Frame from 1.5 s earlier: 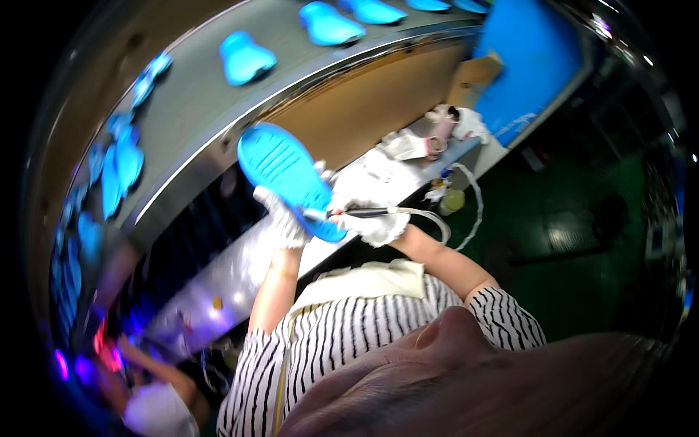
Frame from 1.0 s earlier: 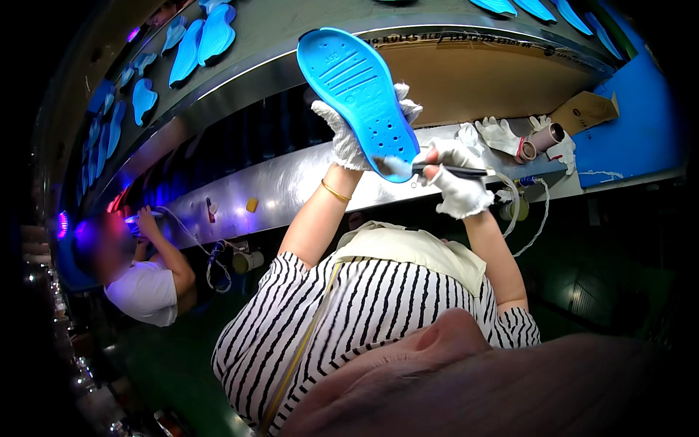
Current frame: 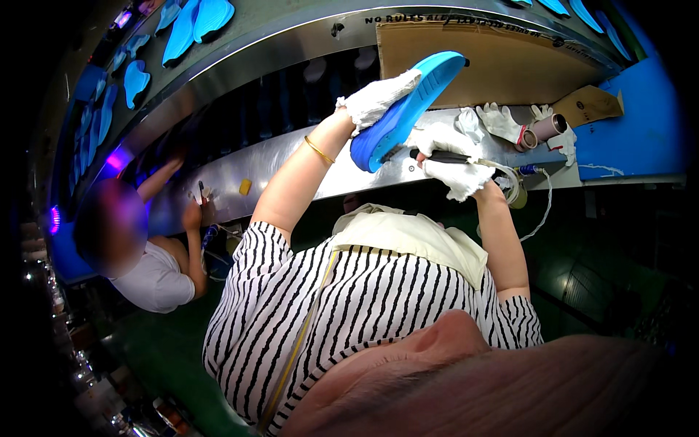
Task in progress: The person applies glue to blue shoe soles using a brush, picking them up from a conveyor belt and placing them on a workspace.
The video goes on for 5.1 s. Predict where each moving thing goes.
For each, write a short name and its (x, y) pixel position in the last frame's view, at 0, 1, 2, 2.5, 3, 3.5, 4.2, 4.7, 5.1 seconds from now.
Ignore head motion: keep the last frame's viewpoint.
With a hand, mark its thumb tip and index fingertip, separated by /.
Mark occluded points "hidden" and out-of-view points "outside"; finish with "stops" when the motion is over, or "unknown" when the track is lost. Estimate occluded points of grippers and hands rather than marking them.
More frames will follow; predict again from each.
blue shoe sole: (407, 111) (404, 140) (391, 117) (396, 85) (383, 76) (379, 73) (421, 85) (433, 112) (434, 127)
glue brush with hose: (439, 157) (460, 120) (450, 146) (438, 161) (425, 175) (434, 187) (426, 166) (431, 156) (446, 162)
left hand: (417, 78)/(420, 85) (382, 110)/(419, 117) (340, 93)/(405, 88) (341, 89)/(406, 77) (330, 84)/(398, 69) (326, 72)/(399, 65) (374, 64)/(417, 77) (411, 81)/(425, 93) (423, 94)/(432, 106)
right hand: (426, 163)/(427, 153) (446, 123)/(456, 112) (433, 149)/(437, 140) (424, 164)/(426, 155) (416, 177)/(417, 168) (420, 193)/(423, 185) (421, 170)/(419, 164) (423, 171)/(422, 162) (440, 174)/(439, 163)

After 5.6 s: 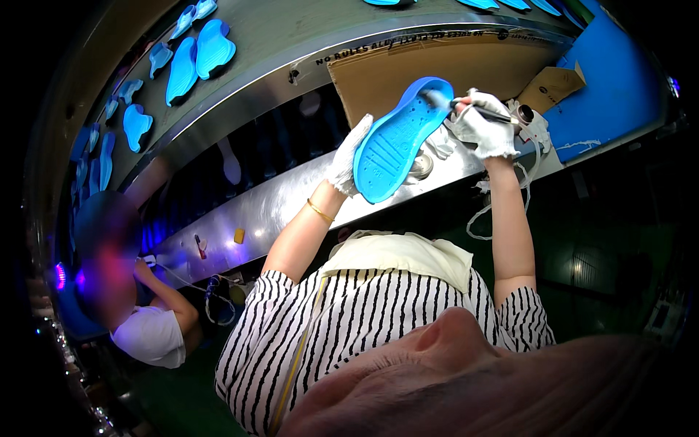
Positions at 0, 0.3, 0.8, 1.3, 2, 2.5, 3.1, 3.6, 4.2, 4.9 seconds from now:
blue shoe sole: (402, 139) (391, 137) (392, 128) (393, 149) (395, 154) (406, 138) (291, 12) (304, 18) stops
glue brush with hose: (472, 109) (436, 144) (426, 161) (443, 173) (429, 173) (403, 177) (454, 162) (447, 166) (409, 160) (376, 158)
blue shoe sole: (214, 48) (214, 48) (214, 48) (214, 48) (214, 48) (214, 48) (214, 48) (214, 48) (163, 107) (153, 115)
blue shoe sole: (181, 71) (181, 71) (181, 71) (181, 71) (181, 71) (181, 71) (181, 71) (181, 71) (144, 128) (140, 139)
blue shoe sole: (137, 126) (137, 126) (137, 126) (137, 126) (137, 126) (137, 126) (137, 126) (137, 126) (127, 158) (126, 164)
left hand: (367, 115)/(407, 127) (362, 118)/(395, 122) (354, 115)/(392, 118) (373, 122)/(396, 133) (384, 131)/(403, 140) (384, 129)/(405, 136) (273, 25)/(309, 4) (260, 57)/(249, 36) (170, 135)/(164, 125) (169, 136)/(166, 124)
right hand: (457, 110)/(460, 105) (431, 149)/(431, 140) (418, 164)/(416, 157) (432, 174)/(428, 172) (421, 167)/(420, 169) (427, 153)/(407, 164) (485, 152)/(468, 155) (469, 163)/(453, 160) (420, 151)/(412, 154) (381, 149)/(376, 155)

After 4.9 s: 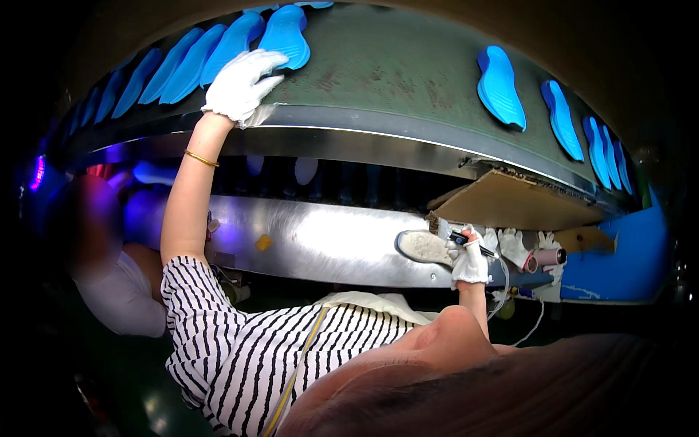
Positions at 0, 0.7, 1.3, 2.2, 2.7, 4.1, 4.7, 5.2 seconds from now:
glue brush with hose: (463, 238) (455, 261) (464, 278) (461, 254) (454, 240) (464, 243) (462, 239) (459, 236)
blue shoe sole: (286, 37) (313, 28) stops
left hand: (280, 76)/(284, 59) (295, 97)/(297, 75) (318, 279)/(315, 249) (310, 271)/(308, 228) (307, 271)/(307, 230) (305, 275)/(304, 232) (317, 318)/(313, 304) (318, 317)/(314, 311)
right hand: (473, 234)/(463, 234) (464, 258)/(457, 256) (473, 279)/(467, 274) (469, 250)/(465, 248) (463, 235)/(458, 236) (472, 240)/(467, 239) (468, 235)/(463, 235) (465, 232)/(460, 233)

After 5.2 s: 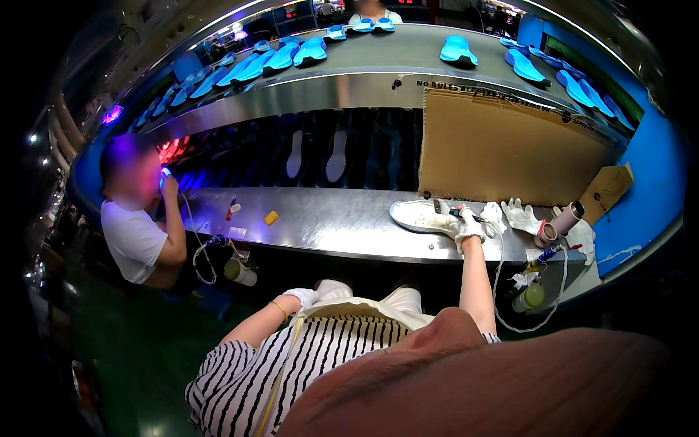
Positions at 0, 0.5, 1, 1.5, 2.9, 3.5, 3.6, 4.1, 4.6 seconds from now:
blue shoe sole: (310, 51) (310, 51) (310, 51) (310, 51) (310, 51) (310, 51) (310, 51) (315, 50) (295, 114)
left hand: (317, 303)/(316, 302) (308, 309)/(304, 304) (299, 279)/(295, 273) (308, 266)/(305, 259) (301, 230)/(301, 195) (337, 63)/(327, 44) (335, 65)/(326, 52) (308, 67)/(305, 59) (222, 78)/(244, 86)

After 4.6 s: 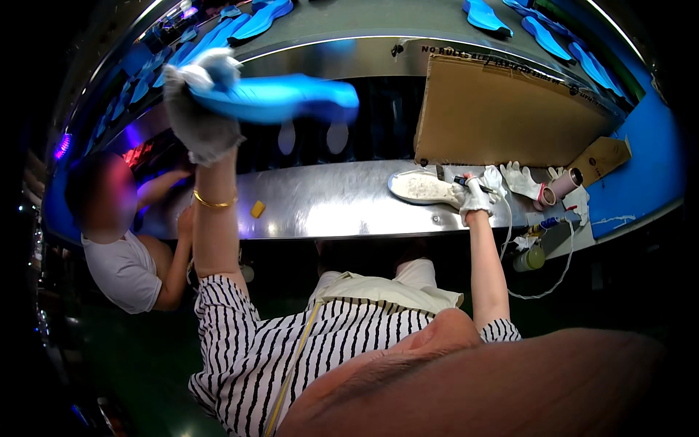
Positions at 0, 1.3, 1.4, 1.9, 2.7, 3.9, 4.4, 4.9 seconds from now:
glue brush with hose: (462, 180) (420, 202) (408, 205) (404, 228) (395, 235) (406, 224) (419, 204) (431, 200)
blue shoe sole: (273, 99) (380, 225) (380, 225) (367, 223) (353, 183) (383, 179) (380, 182) (353, 187)
left hand: (169, 74)/(201, 78) (350, 186)/(387, 181) (350, 184)/(387, 181) (330, 173)/(383, 174) (323, 179)/(383, 175) (389, 151)/(398, 165) (386, 153)/(395, 171) (324, 145)/(369, 163)
right hand: (466, 174)/(462, 175) (404, 203)/(408, 188) (397, 208)/(404, 191) (392, 232)/(396, 223) (383, 236)/(387, 233) (398, 233)/(398, 226) (409, 214)/(411, 209) (420, 205)/(427, 195)

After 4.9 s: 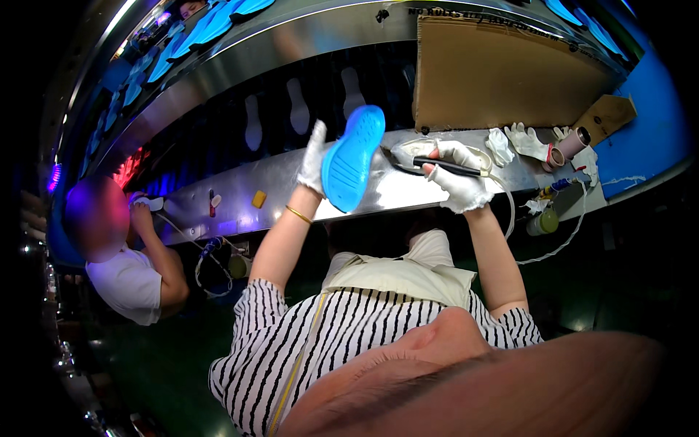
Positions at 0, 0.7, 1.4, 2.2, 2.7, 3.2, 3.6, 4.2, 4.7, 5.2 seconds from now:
glue brush with hose: (437, 165) (418, 171) (439, 164) (447, 182) (435, 199) (426, 181) (440, 177) (492, 136) (453, 178) (494, 159)
blue shoe sole: (353, 158) (388, 177) (387, 146) (417, 106) (404, 106) (421, 131) (429, 151) (417, 160) (399, 135) outside
left hand: (320, 122)/(369, 135) (358, 148)/(396, 146) (343, 144)/(396, 134) (379, 109)/(427, 107) (363, 101)/(413, 100) (398, 106)/(423, 125) (421, 123)/(433, 160) (392, 129)/(425, 148) (369, 111)/(404, 120) outside
right hand: (426, 171)/(432, 160) (406, 176)/(410, 161) (430, 165)/(431, 158) (440, 186)/(442, 180) (428, 203)/(428, 196) (418, 191)/(417, 181) (433, 186)/(429, 179) (480, 136)/(482, 131) (454, 181)/(452, 172) (494, 166)/(501, 159)

